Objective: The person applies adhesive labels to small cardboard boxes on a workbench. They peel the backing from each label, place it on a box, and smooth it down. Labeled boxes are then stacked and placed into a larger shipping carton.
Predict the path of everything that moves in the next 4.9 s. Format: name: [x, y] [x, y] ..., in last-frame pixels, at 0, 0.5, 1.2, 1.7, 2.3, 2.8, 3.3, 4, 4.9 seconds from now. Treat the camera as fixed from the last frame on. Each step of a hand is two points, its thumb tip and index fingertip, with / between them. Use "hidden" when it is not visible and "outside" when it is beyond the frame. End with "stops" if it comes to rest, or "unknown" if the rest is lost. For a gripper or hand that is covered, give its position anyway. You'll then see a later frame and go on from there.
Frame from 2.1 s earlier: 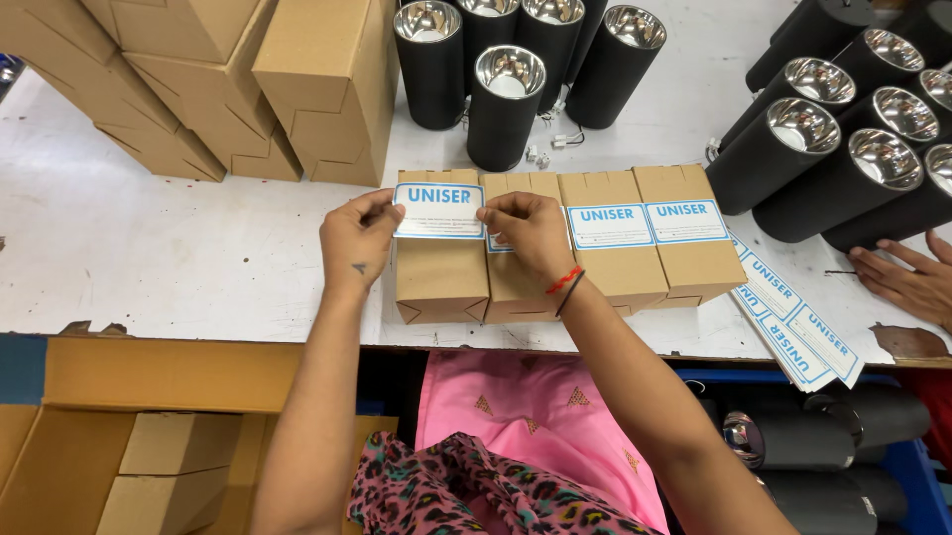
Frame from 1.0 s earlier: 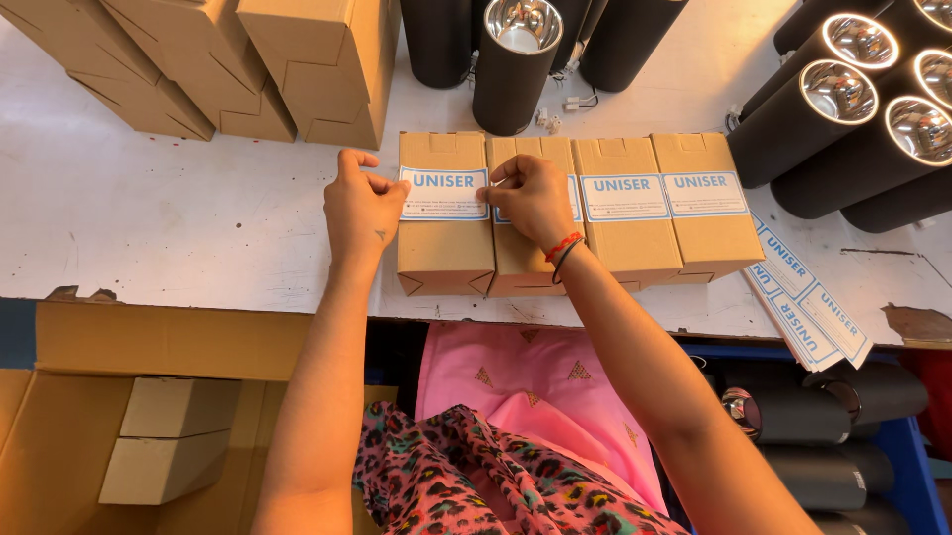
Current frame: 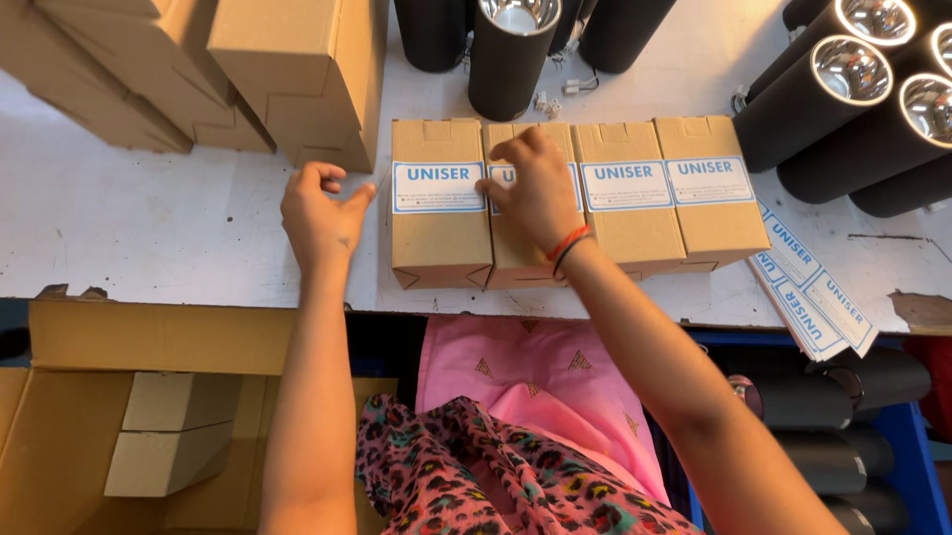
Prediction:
small brown cardboard box: [440, 205] [440, 205] [446, 192] [469, 219] [422, 333] outside outside outside outside
small brown cardboard box: [528, 226] [528, 226] [528, 226] [528, 226] [528, 226] [528, 226] hidden hidden [498, 240]
left hand: [371, 183]/[342, 170] [415, 203]/[381, 160] [410, 203]/[425, 189] [428, 225]/[424, 216] [392, 351]/[339, 328] outside outside [131, 527]/[140, 521] [460, 249]/[437, 235]
right hand: [483, 186]/[502, 155] [436, 261]/[472, 175] [440, 293]/[472, 201] [444, 153]/[479, 137] [363, 295]/[359, 229] [157, 336]/[149, 284] [176, 350]/[158, 314] [188, 352]/[167, 310] [470, 187]/[493, 149]

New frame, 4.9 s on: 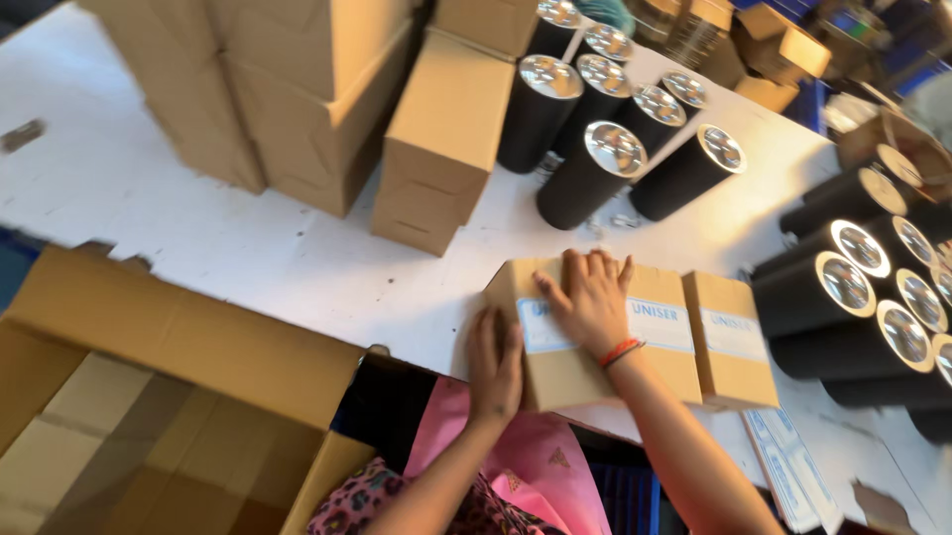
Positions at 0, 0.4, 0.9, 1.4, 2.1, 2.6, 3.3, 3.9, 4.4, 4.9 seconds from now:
small brown cardboard box: [553, 334] [420, 412] [85, 458] [177, 419] [178, 391] stops
small brown cardboard box: [657, 334] [657, 334] [657, 334] [657, 334] [657, 334] [620, 309] [529, 338] [484, 382] outside [92, 534]
small brown cardboard box: [732, 342] [732, 342] [732, 342] [732, 342] [732, 342] [732, 342] [624, 313] [603, 308] stops
left hand: [517, 331]/[492, 308] [367, 396]/[328, 372] [131, 443]/[12, 520] [167, 422]/[143, 462] [119, 426]/[104, 441] [433, 309]/[433, 294] [492, 315]/[473, 300] [459, 412]/[415, 356] outside/[208, 478] [99, 531]/outside
right hand: [542, 279]/[571, 255] [368, 370]/[387, 294] [327, 284]/[337, 261] [322, 289]/[327, 269] [333, 299]/[339, 276] [646, 294]/[679, 260] [648, 338]/[692, 314] [543, 464]/[563, 383] outside/[334, 439] [365, 301]/[381, 244]

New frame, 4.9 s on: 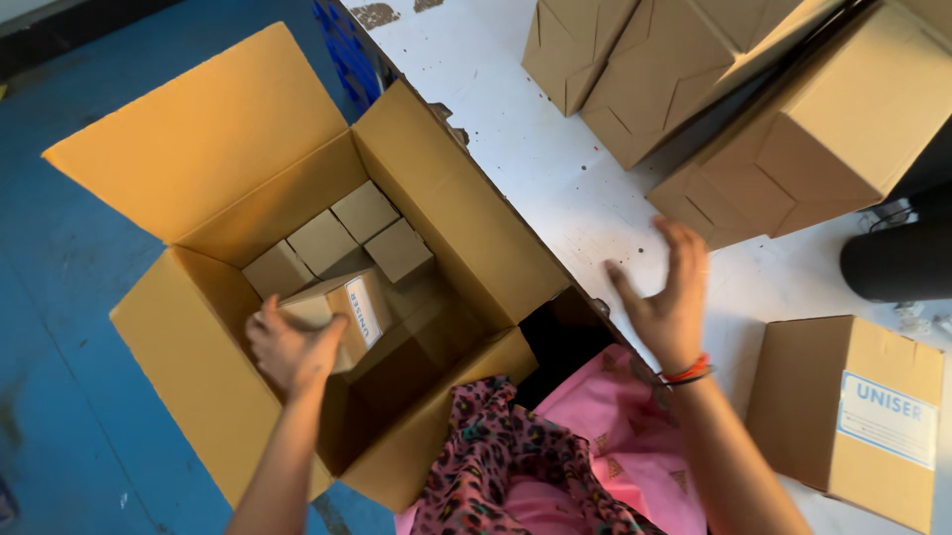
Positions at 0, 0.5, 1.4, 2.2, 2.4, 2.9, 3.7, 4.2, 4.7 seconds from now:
small brown cardboard box: [336, 318] [372, 279] [363, 282] [363, 282] [363, 282] [363, 282] [363, 282] [363, 282] hidden
small brown cardboard box: [851, 416] [851, 416] [834, 409] [383, 427] [301, 344] [317, 297] [312, 322] hidden hidden
small brown cardboard box: [707, 205] [707, 205] [707, 205] [707, 205] [707, 205] [707, 205] [707, 205] [707, 205] [735, 214]
left hand: [342, 319]/[270, 297] [365, 250]/[316, 271] [769, 424]/[742, 380] [352, 428]/[286, 357] [301, 347]/[217, 306] [340, 293]/[280, 287] [425, 306]/[396, 297] [676, 198]/[662, 168] [739, 125]/[738, 130]
right hand: [610, 265]/[658, 222] [594, 278]/[622, 242] [807, 447]/[916, 409] [446, 475]/[405, 404] [517, 374]/[532, 316] [605, 340]/[635, 302] [590, 345]/[615, 313] [694, 334]/[693, 315] [898, 170]/[863, 176]

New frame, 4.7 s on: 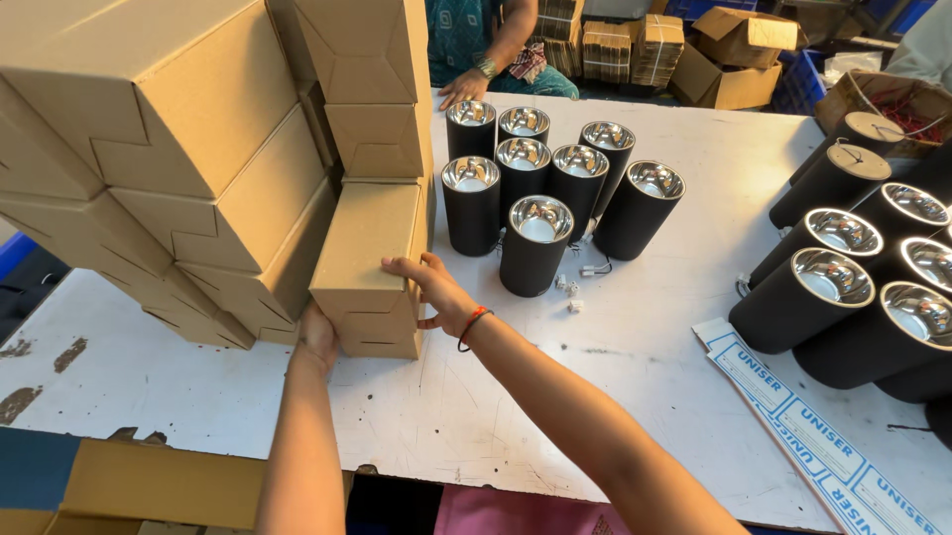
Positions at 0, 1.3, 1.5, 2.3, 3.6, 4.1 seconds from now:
small brown cardboard box: [369, 253] [667, 409] [666, 406] [656, 401] stops
small brown cardboard box: [378, 336] [576, 406] stops
small brown cardboard box: [361, 48] [361, 48] [361, 48] [451, 332] [477, 421] [479, 415]
strip of UNISER labels: [811, 434] [811, 434] [811, 434] [811, 434] [801, 430] [905, 479]
left hand: [325, 285]/[343, 279] [538, 398]/[511, 350] [445, 153]/[348, 106] [468, 404]/[360, 373] outside/[527, 515] outside
right hand: [396, 261]/[418, 256] [740, 433]/[693, 407] [738, 443]/[703, 424] [723, 445]/[691, 428] [900, 508]/outside outside

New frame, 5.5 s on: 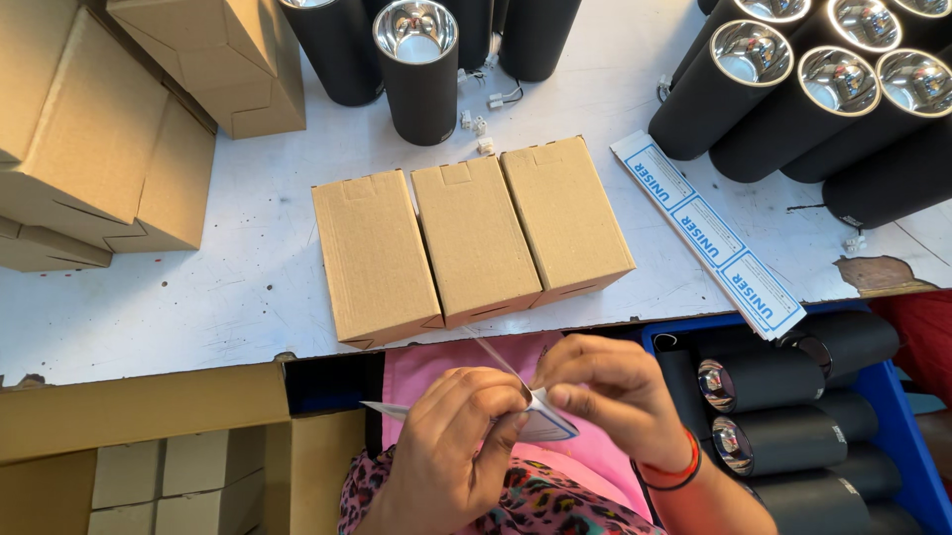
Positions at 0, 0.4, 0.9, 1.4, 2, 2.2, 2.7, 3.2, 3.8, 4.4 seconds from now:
strip of UNISER labels: [498, 413] [504, 396] [497, 395] [510, 397] [478, 430] [461, 450] outside [535, 399] stops
white and blue UNISER label: hidden hidden [534, 367] [709, 327] [734, 355] [736, 395] [697, 467] [618, 413] [588, 170] [585, 158]
left hand: [525, 415]/[513, 406] [512, 411]/[505, 398] [518, 399]/[496, 382] [489, 400]/[485, 356] [520, 436]/[528, 403] [511, 457]/[489, 411] [522, 520]/[500, 465] [577, 429]/[560, 352] [542, 207]/[552, 189] [528, 178]/[522, 174]
right hand: [550, 396]/[541, 391] [544, 381]/[539, 378] [563, 346]/[553, 350] [770, 291]/[750, 287] [795, 328]/[780, 333] [806, 360]/[787, 363] [755, 397]/[740, 396] [552, 405]/[569, 394] [611, 206]/[606, 197] [622, 174]/[617, 166]

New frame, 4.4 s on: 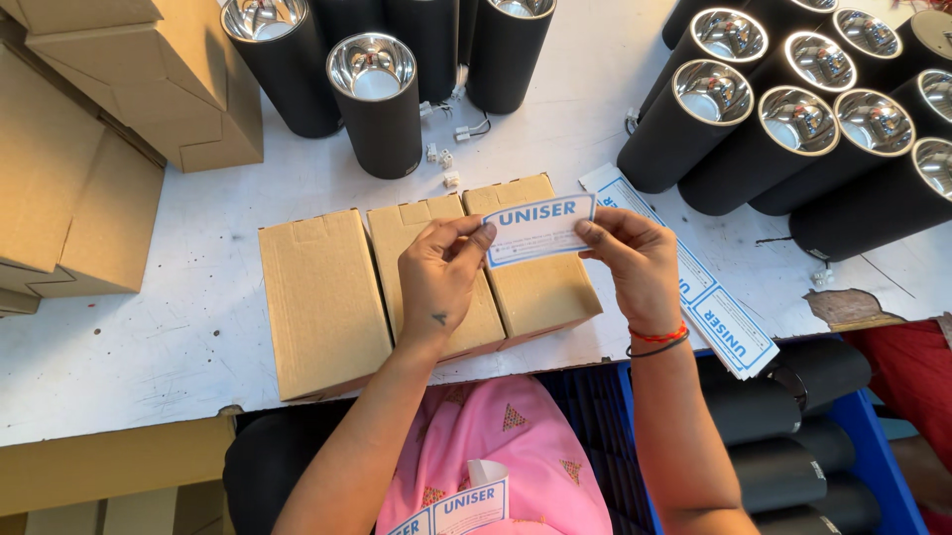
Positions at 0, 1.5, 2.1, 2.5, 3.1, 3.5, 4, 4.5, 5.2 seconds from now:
strip of UNISER labels: [451, 511] [451, 511] [451, 511] [451, 511] outside outside outside outside outside
white and blue UNISER label: [538, 229] [542, 251] [513, 285] stops
left hand: [491, 229]/[485, 224] [496, 241]/[467, 220] [581, 322]/[522, 228] [468, 376]/[447, 325] [438, 492]/[436, 473] outside/[434, 523] outside/[448, 525] outside [449, 516]/[400, 482]
right hand: [586, 226]/[582, 217] [571, 232]/[578, 238] [535, 296]/[536, 237] [560, 378]/[586, 347] [493, 432]/[485, 403] outside/[468, 509] outside/[484, 501] [508, 529]/[488, 530] [481, 467]/[480, 458]

